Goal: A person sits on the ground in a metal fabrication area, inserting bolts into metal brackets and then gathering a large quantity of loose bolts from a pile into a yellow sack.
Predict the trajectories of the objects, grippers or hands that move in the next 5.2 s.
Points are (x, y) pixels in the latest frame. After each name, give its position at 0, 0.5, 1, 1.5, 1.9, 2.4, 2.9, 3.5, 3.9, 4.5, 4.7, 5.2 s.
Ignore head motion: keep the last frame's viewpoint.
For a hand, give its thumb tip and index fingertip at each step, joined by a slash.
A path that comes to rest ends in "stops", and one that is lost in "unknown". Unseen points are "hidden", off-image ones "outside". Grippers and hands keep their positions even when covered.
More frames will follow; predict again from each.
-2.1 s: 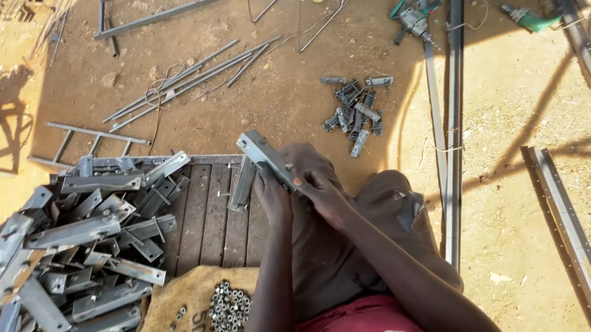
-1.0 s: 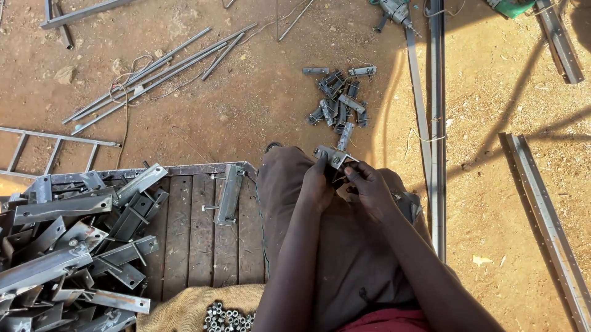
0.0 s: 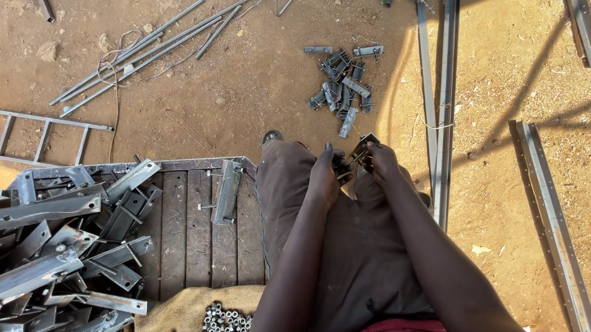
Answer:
rust-streaked steel angle bracket: (113, 302) (113, 302) (113, 302) (113, 302) (113, 302) (113, 302) (113, 302) (123, 317) outside (205, 309) (212, 306) (222, 316)
left hand: (327, 145)/(343, 154) (333, 132)/(340, 142) (338, 129)/(350, 138) (335, 126)/(341, 136) (316, 136)/(323, 141) (235, 214)/(236, 209) (157, 291)/(156, 307) (159, 295)/(155, 305) (168, 323)/(166, 321) outside outside outside
right hand: (370, 142)/(366, 146) (362, 138)/(361, 142) (377, 68)/(372, 66) (335, 174)/(334, 173) (336, 182)/(335, 181) (354, 176)/(354, 172) (353, 182)/(349, 180) (191, 313)/(184, 311) (194, 297)/(194, 282) (223, 305)/(226, 281) (235, 297)/(232, 270) (235, 290)/(233, 277)

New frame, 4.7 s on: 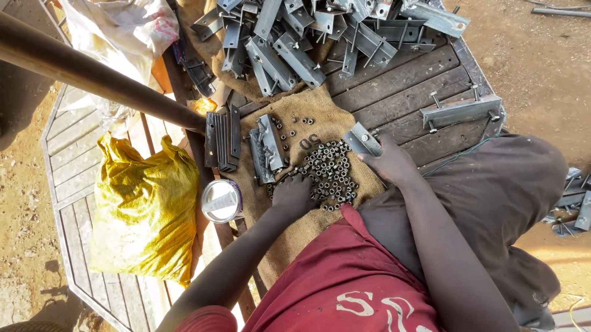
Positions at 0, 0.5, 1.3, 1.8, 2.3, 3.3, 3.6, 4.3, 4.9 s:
rust-streaked steel angle bracket: (365, 144) (360, 156) (371, 155) (372, 156) (374, 154) (373, 157) (365, 136) (393, 157) (404, 167)
handful of steel bolts: hidden hidden hidden hidden hidden (413, 134) (426, 126) (424, 129) (428, 130)
left hand: (316, 203)/(307, 188) (308, 193)/(305, 189) (310, 193)/(307, 185) (309, 201)/(299, 205) (327, 183)/(315, 186) (375, 151)/(369, 157) (357, 139)/(359, 137) (373, 147)/(379, 149) (389, 153)/(391, 160)
right hand: (361, 158)/(376, 145) (367, 156)/(373, 150) (373, 152)/(376, 146) (376, 152)/(379, 147) (377, 150)/(378, 145) (411, 142)/(412, 135) (419, 134)/(424, 129) (418, 133)/(421, 137) (419, 136)/(432, 134)

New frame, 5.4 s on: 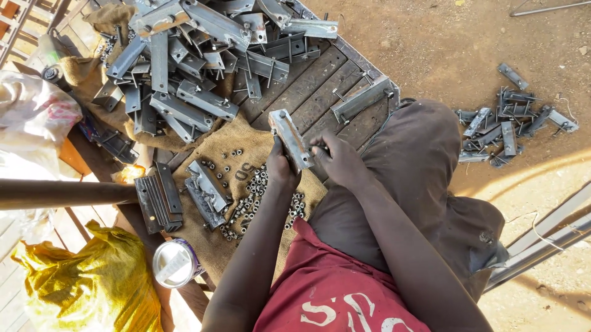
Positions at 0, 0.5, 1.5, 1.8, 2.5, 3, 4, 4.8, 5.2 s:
rust-streaked steel angle bracket: (291, 140) (304, 132) (500, 153) (499, 147) hidden hidden hidden hidden hidden
gray steel angle bracket: (208, 100) (208, 100) (208, 100) (208, 100) (208, 100) (208, 100) (208, 100) (213, 112) (304, 176)
left hand: (274, 136)/(288, 131) (290, 129)/(301, 127) (502, 130)/(480, 140) (506, 121)/(486, 133) (515, 134)/(499, 148) (495, 125)/(490, 136) (222, 135)/(225, 134) (228, 111)/(224, 117) (301, 163)/(300, 162)
right hand: (313, 150)/(313, 145) (311, 160)/(316, 145) (490, 165)/(487, 169) (496, 152)/(490, 158) (483, 146)/(485, 144) (443, 172)/(442, 172) (335, 168)/(336, 161) (338, 162)/(338, 156) (339, 159)/(337, 151)

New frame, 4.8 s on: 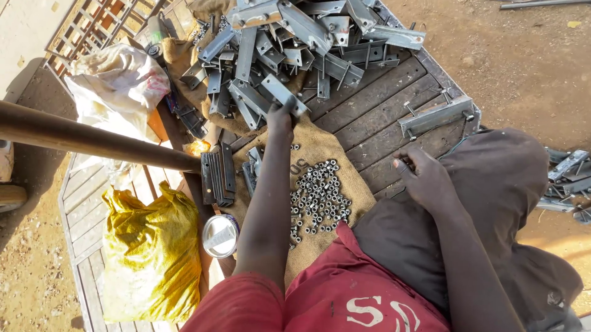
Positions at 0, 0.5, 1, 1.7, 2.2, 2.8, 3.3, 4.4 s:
gray steel angle bracket: (284, 95) (363, 169) (363, 169) (363, 169) (363, 169) (363, 169) (380, 172) outside
handful of steel bolts: hidden hidden hidden hidden hidden hidden (394, 149) outside
left hand: (293, 98)/(288, 103) (352, 160)/(351, 160) (264, 186)/(259, 198) (286, 211)/(279, 207) (291, 218)/(283, 208) (324, 203)/(318, 199) (371, 132)/(374, 138) outside
right hand: (395, 166)/(395, 159) (396, 162)/(395, 155) (402, 164)/(400, 154) (337, 199)/(337, 190) (344, 190)/(342, 184) (346, 181)/(344, 175) (390, 151)/(391, 141) outside

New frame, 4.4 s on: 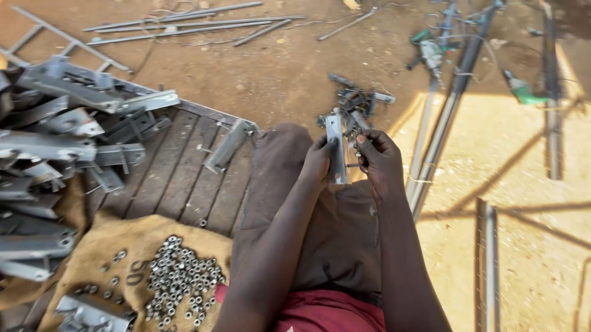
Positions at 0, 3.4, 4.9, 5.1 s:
gray steel angle bracket: (336, 149) (361, 169) (350, 151) (350, 150)
handful of steel bolts: (358, 148) hidden (378, 164) (373, 161)
left hand: (338, 137)/(334, 133) (363, 159)/(366, 158) (342, 141)/(343, 137) (343, 142)/(343, 138)

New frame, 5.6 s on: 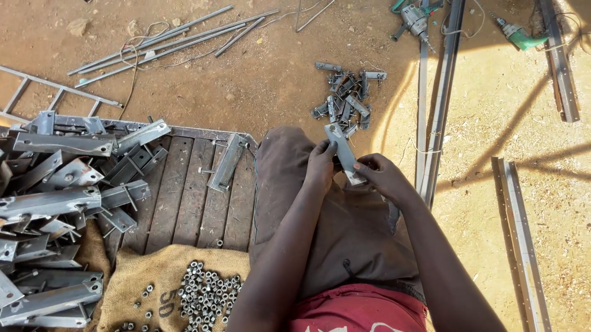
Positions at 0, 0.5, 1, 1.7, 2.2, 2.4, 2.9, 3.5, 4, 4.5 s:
gray steel angle bracket: (345, 154) (340, 152) (355, 142) (351, 133) hidden hidden hidden hidden hidden hidden
gray steel angle bracket: (118, 219) (118, 219) (118, 219) (118, 219) (118, 219) (118, 219) (118, 219) (118, 219) (118, 229) (185, 235)
left hand: (334, 143)/(337, 140) (331, 140)/(336, 138) (339, 138)/(336, 138) (356, 148)/(360, 156) (355, 150)/(357, 159) (353, 146)/(353, 154) (315, 142)/(321, 144) (107, 289)/(111, 287) (127, 237)/(124, 238) (197, 262)/(194, 257)
right hand: (354, 164)/(362, 161) (356, 164)/(356, 171) (364, 155)/(362, 158) (360, 137)/(358, 138) (373, 156)/(372, 158) (388, 177)/(387, 177) (342, 171)/(338, 168) (202, 255)/(198, 242) (205, 242)/(205, 239) (203, 242)/(199, 239)

